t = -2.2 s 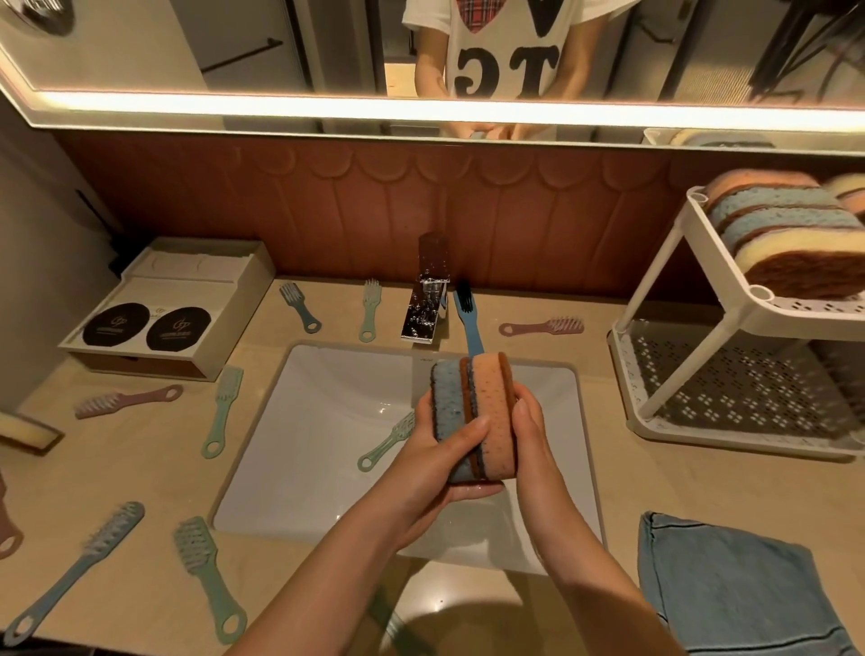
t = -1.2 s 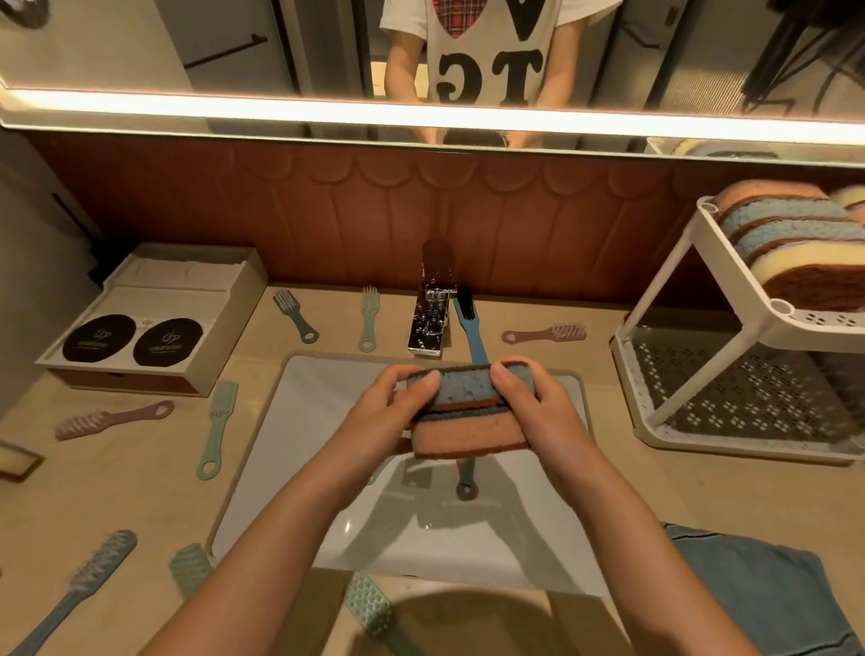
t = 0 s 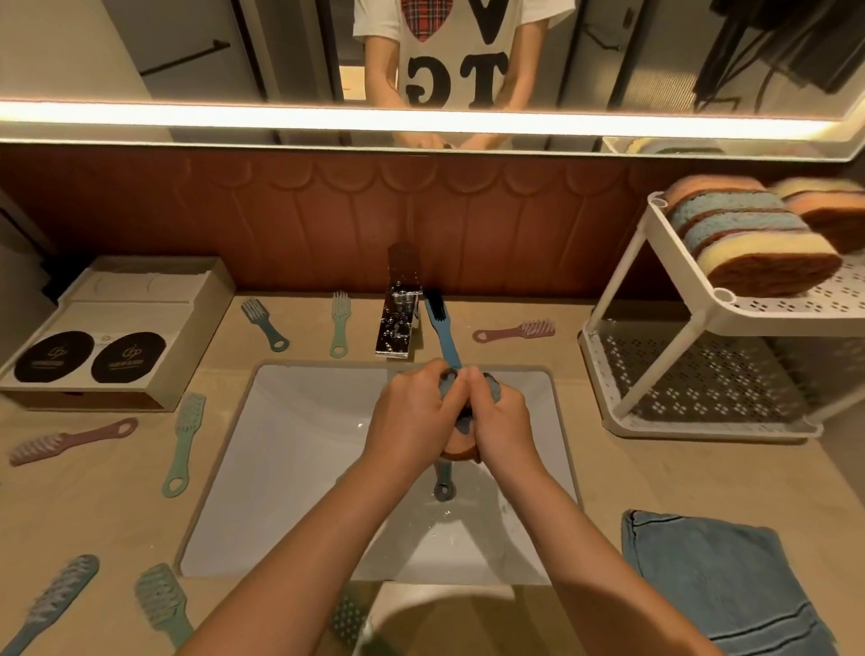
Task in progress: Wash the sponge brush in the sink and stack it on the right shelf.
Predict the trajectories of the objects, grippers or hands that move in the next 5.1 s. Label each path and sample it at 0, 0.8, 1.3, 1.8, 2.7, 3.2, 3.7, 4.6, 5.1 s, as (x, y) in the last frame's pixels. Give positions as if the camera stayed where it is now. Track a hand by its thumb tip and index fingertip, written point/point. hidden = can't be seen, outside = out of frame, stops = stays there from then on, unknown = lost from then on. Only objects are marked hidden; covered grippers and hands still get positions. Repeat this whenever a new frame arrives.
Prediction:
blue and orange sponge pair: (464, 417) (700, 309) outside outside (847, 251) outside outside hidden hidden
left hand: (466, 365)/(450, 392) (633, 269)/(615, 268) outside/(844, 185) (836, 266)/(797, 204) (836, 269)/(794, 204) (822, 242)/(809, 200) (684, 275)/(667, 283) (195, 448)/(197, 433) outside
right hand: (469, 365)/(452, 396) (695, 279)/(662, 277) outside outside outside outside (706, 232)/(690, 245) (249, 437)/(251, 441) (152, 487)/(168, 475)

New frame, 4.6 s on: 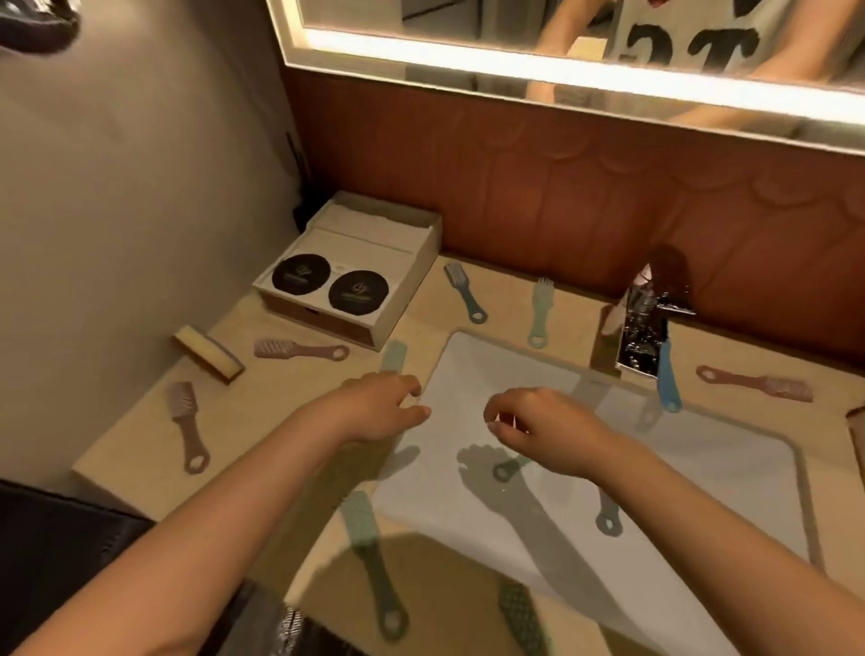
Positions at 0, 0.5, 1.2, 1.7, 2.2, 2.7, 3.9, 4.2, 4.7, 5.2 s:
yellow sponge with brown and purple faces: (208, 353) (208, 353) (213, 330) (386, 353) (483, 381) (521, 407) (636, 447) (661, 455) outside outside
left hand: (432, 405)/(422, 387) (246, 392)/(234, 359) (244, 354)/(241, 358) (373, 387)/(392, 379) (452, 364)/(448, 335) (511, 443)/(527, 374) (645, 424)/(606, 453) (679, 447)/(619, 436) (860, 445)/(818, 425) outside
right hand: (488, 415)/(480, 417) (379, 424)/(384, 416) (383, 393)/(377, 403) (393, 332)/(401, 332) (495, 380)/(498, 358) (592, 387)/(547, 391) (644, 426)/(629, 438) (669, 431)/(645, 445) outside outside

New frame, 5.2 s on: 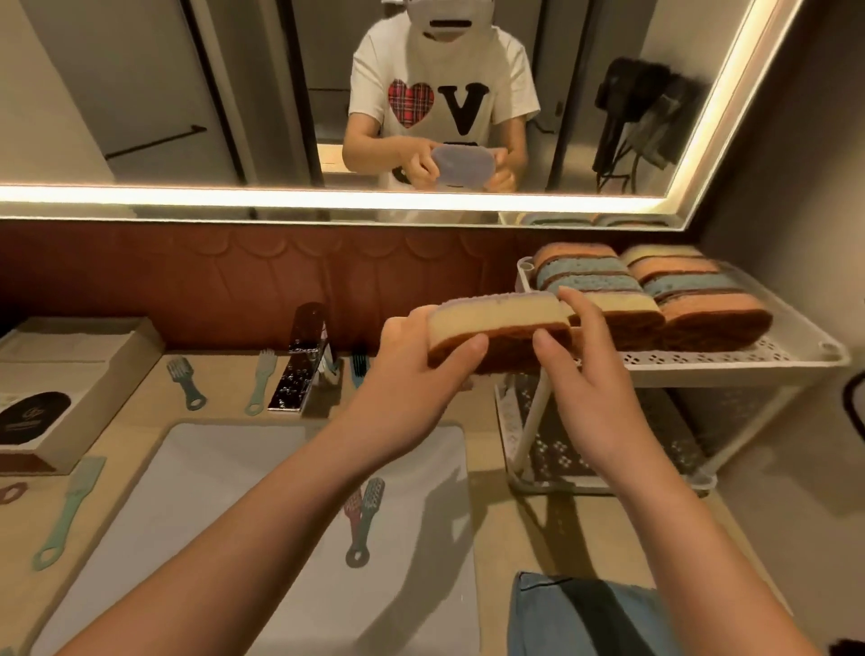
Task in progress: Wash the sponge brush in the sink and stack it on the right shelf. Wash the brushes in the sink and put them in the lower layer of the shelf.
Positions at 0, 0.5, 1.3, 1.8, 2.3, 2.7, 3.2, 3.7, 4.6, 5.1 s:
yellow sponge with brown and purple faces: (499, 331) (629, 326) (617, 336) stops
green scrub brush: outside outside outside outside outside outside outside outside (228, 577) (409, 540)
light green scrub brush: outside outside outside outside outside outside outside outside (434, 558) (603, 480)
left hand: (489, 328)/(477, 300) (609, 319)/(585, 304) (593, 342)/(574, 313) (569, 350)/(557, 314) (390, 400)/(407, 395) (209, 539)/(229, 520) (9, 653)/outside (35, 651)/outside (244, 521)/(234, 510) (385, 488)/(382, 484)
right hand: (534, 326)/(550, 277) (669, 316)/(682, 295) (649, 321)/(662, 333) (647, 322)/(671, 304) (456, 366)/(457, 347) (260, 536)/(265, 522) outside/(201, 654) outside/(211, 645) (404, 530)/(417, 489) (564, 468)/(564, 452)

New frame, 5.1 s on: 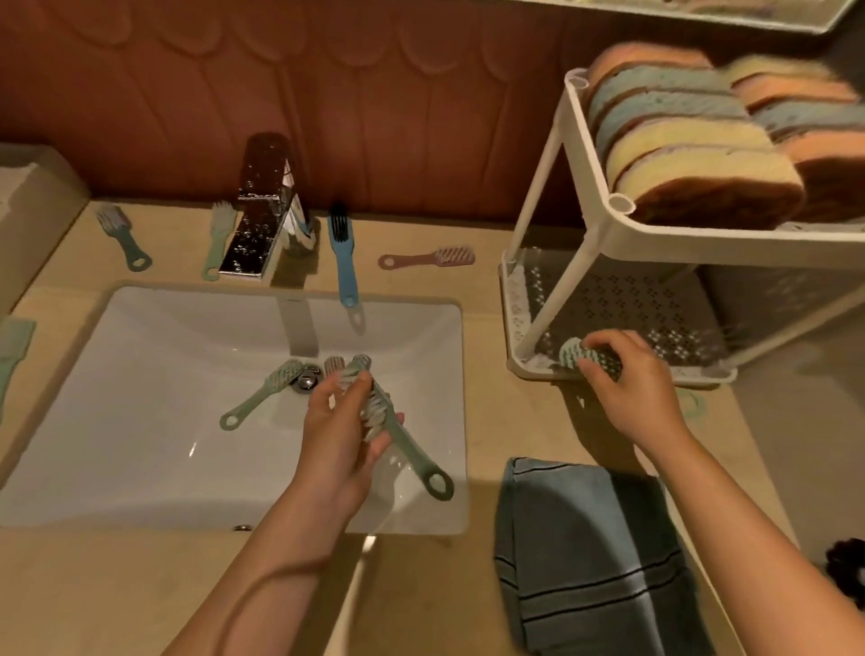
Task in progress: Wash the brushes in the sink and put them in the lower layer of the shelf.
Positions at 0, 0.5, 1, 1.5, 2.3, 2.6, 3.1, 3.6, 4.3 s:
green scrub brush: (397, 430) (453, 453) (540, 401) (623, 369) (575, 336) (574, 339) stops
light green scrub brush: (622, 372) (579, 362) (568, 363) stops
gray-blue scrub brush: (358, 365) (358, 365) (358, 365) (358, 365) (358, 365) (358, 365) (358, 365) (358, 365) (348, 393)
left hand: (370, 371)/(366, 367) (408, 408)/(411, 404) (496, 385)/(495, 389) (581, 301)/(563, 278) (560, 296)/(547, 286) (562, 294)/(547, 284) (531, 355)/(515, 339) (313, 419)/(319, 425) (236, 420)/(232, 407)
right hand: (580, 357)/(582, 340) (539, 351)/(537, 356) (537, 394)/(528, 350) (600, 361)/(601, 346) (560, 332)/(550, 323) (561, 334)/(549, 331) (546, 349)/(543, 336) (379, 441)/(374, 436) (327, 417)/(343, 396)

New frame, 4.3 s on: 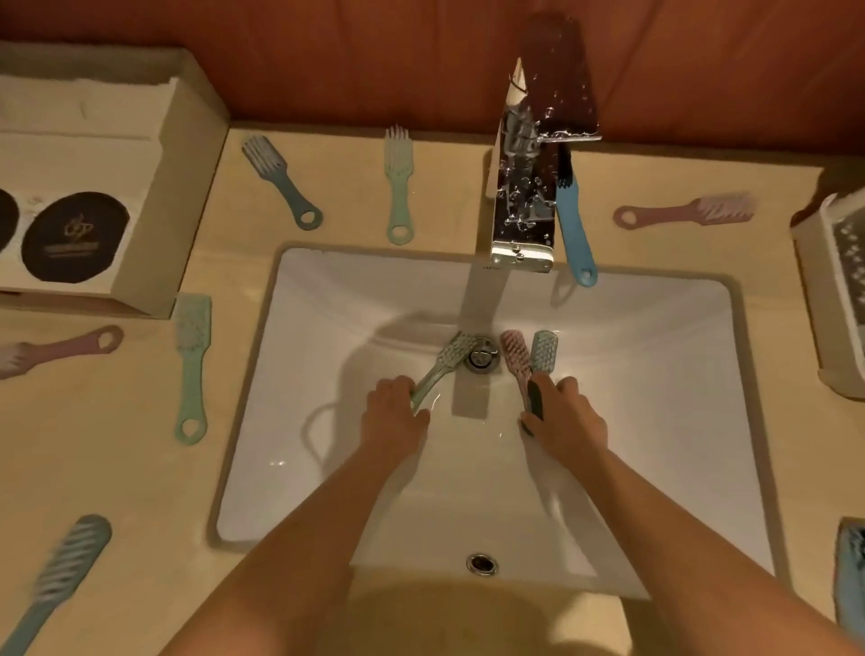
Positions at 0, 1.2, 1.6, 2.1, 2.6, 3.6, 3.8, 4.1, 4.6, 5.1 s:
pale green scrub brush: (438, 372) (463, 423) (467, 425) (586, 441) (760, 435) (736, 415) (776, 410) outside outside outside
gray-blue scrub brush: (539, 379) (539, 442) (565, 432) (718, 516) outside outside outside stops
left hand: (423, 409)/(411, 391) (456, 450)/(472, 453) (481, 463)/(489, 452) (658, 477)/(637, 470) (855, 476)/(839, 475) (799, 435)/(811, 437) (811, 433)/(855, 452) outside outside outside
right hand: (524, 410)/(536, 383) (523, 472)/(547, 418) (598, 481)/(564, 465) (782, 521)/(776, 551) outside outside outside outside outside outside

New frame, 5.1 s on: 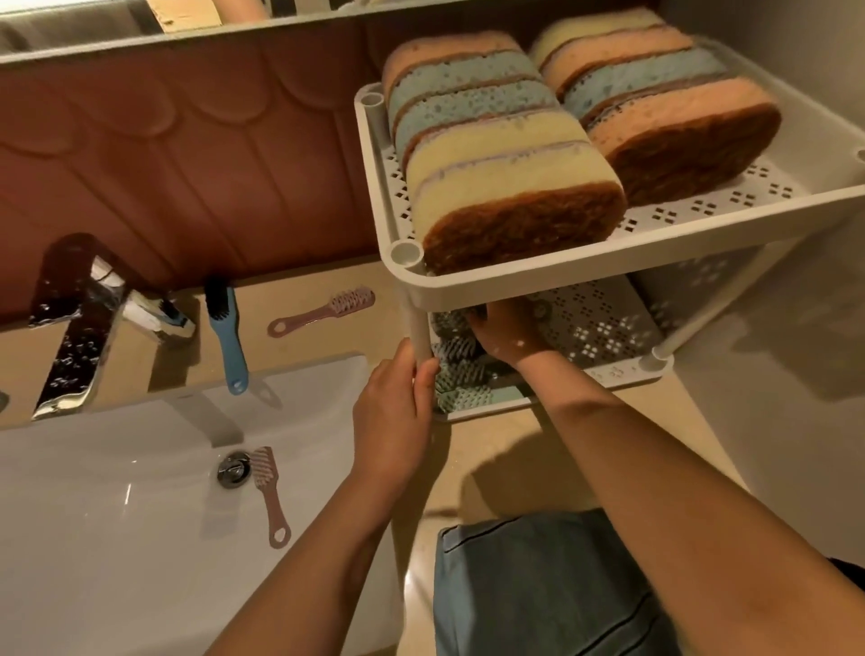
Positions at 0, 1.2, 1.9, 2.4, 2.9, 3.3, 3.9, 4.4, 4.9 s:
pink scrub brush: (270, 495) (270, 495) (270, 495) (270, 495) (270, 495) (263, 486) (232, 480) (152, 518) (193, 522)
pink scrub brush: (322, 312) (322, 312) (322, 312) (315, 330) (327, 382) (328, 450) (306, 483) (253, 538) (302, 544)
left hand: (436, 351)/(431, 368) (304, 458)/(316, 453) (178, 464)/(201, 472) (193, 488)/(200, 494) (265, 517)/(253, 523) (265, 510)/(260, 509) (244, 499)/(243, 500) (159, 526)/(182, 537) (214, 543)/(226, 546)
right hand: (463, 306)/(470, 286) (347, 470)/(335, 466) (272, 363)/(277, 333) (270, 370)/(273, 377) (299, 444)/(303, 424) (310, 509)/(302, 496) (308, 517)/(304, 495) (279, 526)/(243, 519) (241, 572)/(277, 524)

